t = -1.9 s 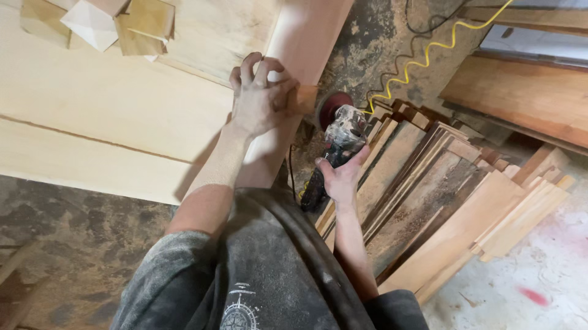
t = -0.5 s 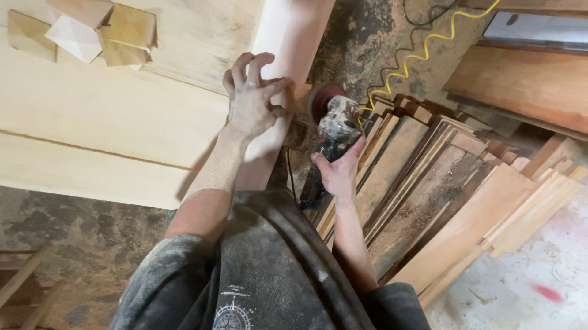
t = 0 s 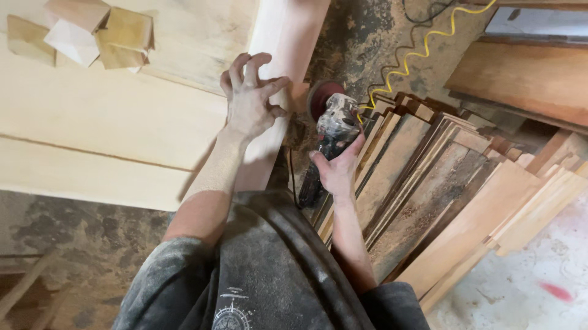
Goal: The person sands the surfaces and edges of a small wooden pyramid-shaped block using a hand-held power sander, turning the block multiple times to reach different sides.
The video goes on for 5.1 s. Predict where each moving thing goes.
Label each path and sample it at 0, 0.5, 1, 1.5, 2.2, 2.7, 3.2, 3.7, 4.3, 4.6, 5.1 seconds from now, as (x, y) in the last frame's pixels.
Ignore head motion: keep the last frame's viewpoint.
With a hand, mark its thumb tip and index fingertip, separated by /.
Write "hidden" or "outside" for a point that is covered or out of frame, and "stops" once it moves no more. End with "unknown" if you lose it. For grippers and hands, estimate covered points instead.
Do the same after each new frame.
hand-held power sander: (331, 139) (335, 138) (338, 144) (326, 142) (319, 140) (319, 138) (340, 147) (349, 142) (335, 136) (325, 135) (323, 138)
pale wooden pyramid block: (296, 95) (296, 95) (279, 90) (289, 101) (285, 99) (286, 100) (285, 92) (276, 105) stops
left hand: (286, 119)/(289, 84) (280, 114)/(286, 82) (274, 115)/(260, 83) (286, 123)/(286, 91) (286, 119)/(286, 87) (287, 118)/(287, 87) (261, 92)/(284, 56) (281, 119)/(261, 92) (282, 128)/(270, 94) (276, 127)/(271, 98) (281, 124)/(269, 98)
right hand: (315, 151)/(358, 123) (319, 151)/(361, 124) (320, 154)/(361, 129) (309, 157)/(353, 124) (304, 156)/(348, 129) (301, 153)/(345, 124) (323, 159)/(365, 143) (334, 160)/(371, 132) (324, 157)/(356, 112) (314, 158)/(344, 110) (310, 159)/(342, 116)

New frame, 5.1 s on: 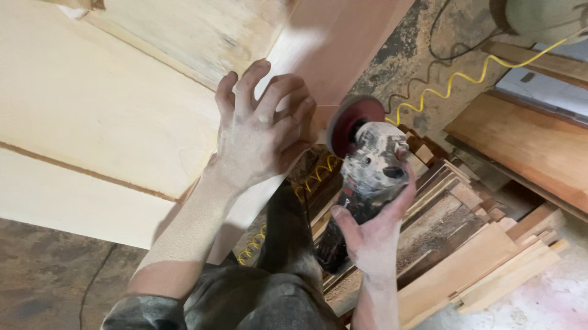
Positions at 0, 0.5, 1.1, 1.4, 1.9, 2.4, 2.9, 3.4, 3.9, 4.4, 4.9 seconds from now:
hand-held power sander: (367, 186) (372, 191) (380, 203) (362, 216) (358, 199) (348, 201) (357, 194) (367, 192) (358, 196) (357, 197) (354, 201)
pale wooden pyramid block: (320, 123) (326, 124) (324, 120) (331, 108) (341, 113) (335, 112) (338, 113) (326, 100) (336, 112) stops
left hand: (311, 147)/(310, 107) (314, 140)/(308, 110) (307, 132)/(312, 89) (312, 120)/(317, 109) (314, 125)/(325, 108) (319, 129)/(326, 106) (316, 128)/(327, 106) (315, 99)/(334, 76) (326, 113)/(328, 102) (312, 125)/(326, 101) (315, 125)/(324, 102)
right hand: (341, 211)/(401, 163) (346, 209)/(408, 165) (369, 217)/(395, 176) (369, 226)/(356, 186) (367, 210)/(350, 175) (357, 209)/(336, 183) (363, 200)/(349, 167) (376, 199)/(362, 171) (367, 204)/(348, 176) (366, 203)/(347, 172) (363, 206)/(344, 178)

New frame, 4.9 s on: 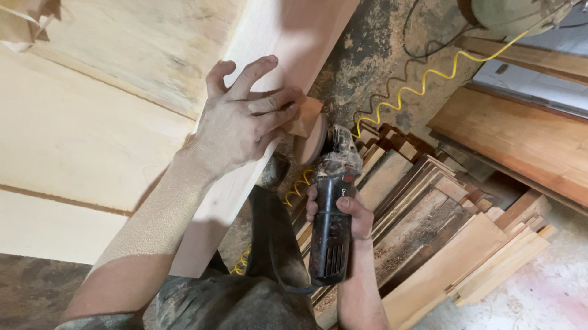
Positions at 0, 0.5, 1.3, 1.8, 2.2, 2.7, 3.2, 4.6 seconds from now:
hand-held power sander: (334, 197) (332, 195) (364, 195) (354, 182) (347, 173) (350, 177) (342, 181) (336, 191)
pale wooden pyramid block: (305, 116) (300, 116) (293, 109) (306, 110) (303, 109) (307, 111) (302, 108) (303, 114)
left hand: (286, 131)/(290, 109) (284, 131)/(293, 106) (280, 126)/(285, 98) (292, 129)/(293, 111) (292, 133)/(295, 116) (291, 132)/(291, 114) (294, 130)/(286, 117) (293, 130)/(294, 111)
right hand: (341, 201)/(324, 177) (336, 199)/(316, 174) (360, 208)/(365, 169) (330, 196)/(372, 158) (323, 187)/(370, 145) (330, 190)/(373, 149) (320, 194)/(368, 154) (335, 197)/(326, 171)

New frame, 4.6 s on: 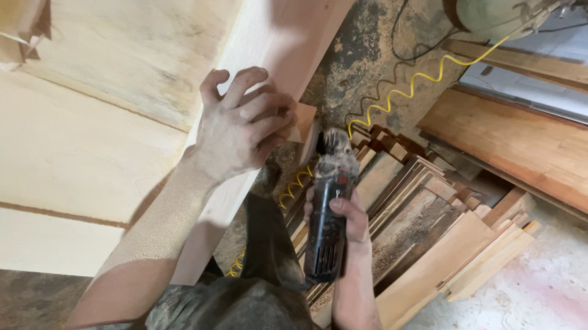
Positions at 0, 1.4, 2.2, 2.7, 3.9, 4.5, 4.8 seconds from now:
pale wooden pyramid block: (300, 122) (299, 122) (297, 109) (299, 108) (297, 109) (304, 97) (307, 100)
left hand: (289, 137)/(290, 119) (286, 140)/(282, 127) (289, 147)/(281, 114) (293, 130)/(282, 110) (252, 103)/(284, 104) (290, 113)/(298, 100) (283, 119)/(292, 108)
right hand: (331, 203)/(322, 177) (313, 207)/(360, 176) (337, 208)/(348, 176) (343, 207)/(334, 177) (340, 203)/(321, 178) (346, 204)/(326, 176) (342, 197)/(324, 166)

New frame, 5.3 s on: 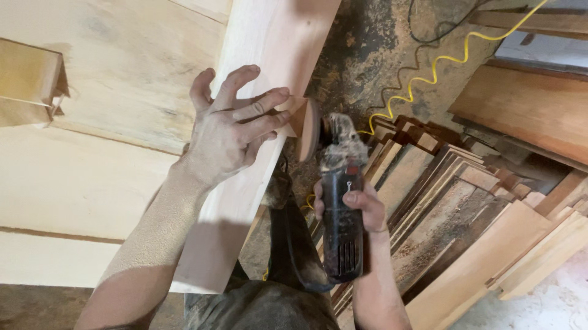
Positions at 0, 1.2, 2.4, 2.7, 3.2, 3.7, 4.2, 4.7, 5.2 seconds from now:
hand-held power sander: (342, 188) (393, 225) (377, 233) (370, 230) (369, 216) (369, 214) (366, 211) (367, 206) (373, 214)
pale wooden pyramid block: (291, 116) (125, 121) stops
yellowish wooden pyramid block: (29, 73) (142, 96) (314, 140) (329, 145) (340, 147) (341, 148) (336, 147) (337, 145) (327, 141)
left hand: (275, 130)/(287, 118) (170, 87)/(169, 72) (317, 150)/(346, 125) (316, 158)/(334, 124) (321, 164)/(332, 126) (321, 171)/(328, 129) (318, 170)/(326, 130) (317, 166)/(327, 128) (299, 149)/(323, 120)
right hand: (345, 194)/(333, 167) (402, 237)/(388, 206) (373, 247)/(371, 216) (361, 250)/(374, 213) (342, 237)/(394, 200) (343, 229)/(395, 196) (341, 227)/(402, 195) (343, 225)/(394, 190) (352, 228)/(399, 197)

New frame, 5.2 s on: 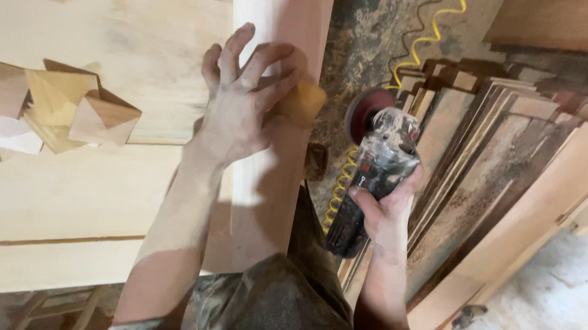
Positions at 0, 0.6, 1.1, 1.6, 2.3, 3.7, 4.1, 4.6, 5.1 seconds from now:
hand-held power sander: (375, 174) (373, 176) (356, 166) (359, 163) (349, 166) (356, 168) (361, 170) (356, 169) (350, 172)
yellowish wooden pyramid block: (303, 103) (292, 100) (304, 110) (307, 109) (304, 109) (299, 119) stops
left hand: (280, 119)/(297, 82) (299, 124)/(271, 89) (302, 140)/(297, 97) (300, 141)/(297, 97) (301, 140)/(295, 98) (293, 140)/(290, 109) (297, 145)/(292, 108) (293, 147)/(293, 109) (296, 142)/(293, 109)
right hand: (355, 192)/(400, 152) (355, 195)/(396, 153) (337, 191)/(380, 138) (340, 192)/(380, 141) (335, 188)/(378, 137) (340, 195)/(380, 139) (344, 192)/(382, 142) (340, 190)/(379, 142) (335, 195)/(375, 149)

